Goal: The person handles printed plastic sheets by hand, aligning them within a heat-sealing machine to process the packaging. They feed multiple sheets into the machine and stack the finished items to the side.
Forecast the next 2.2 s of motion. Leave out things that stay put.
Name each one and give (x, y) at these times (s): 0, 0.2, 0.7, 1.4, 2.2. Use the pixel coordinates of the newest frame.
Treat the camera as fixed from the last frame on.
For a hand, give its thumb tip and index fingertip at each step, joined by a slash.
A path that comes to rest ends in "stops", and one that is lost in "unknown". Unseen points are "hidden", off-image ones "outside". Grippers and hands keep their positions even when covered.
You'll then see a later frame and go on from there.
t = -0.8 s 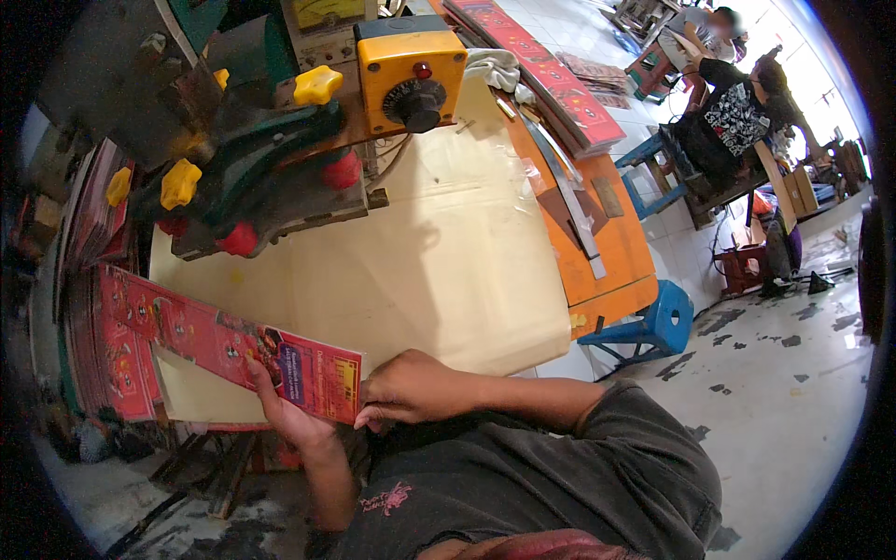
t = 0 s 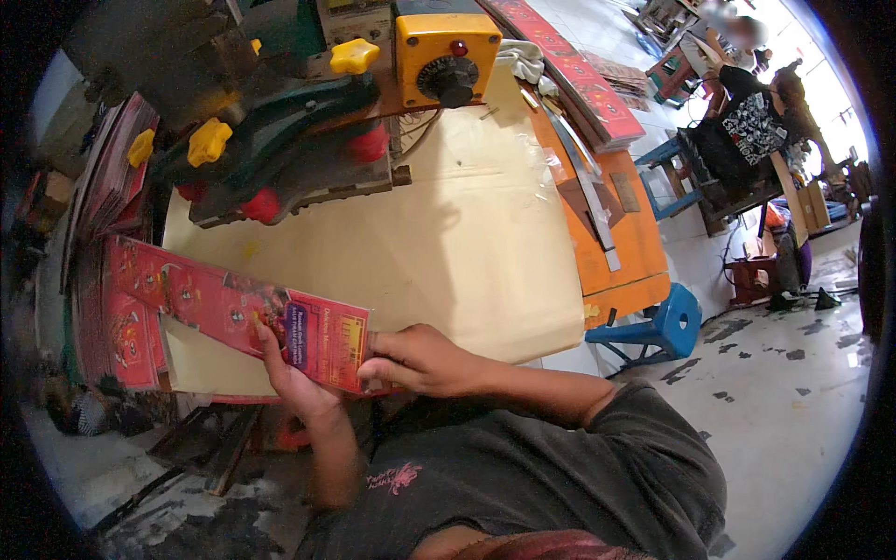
red printed plastic sheet: (232, 309) (233, 308) (232, 315) (230, 319) (233, 329)
right hand: (365, 372)/(360, 358) (370, 365)/(361, 362) (363, 364)/(364, 363) (358, 363)/(364, 358) (368, 353)/(373, 355)

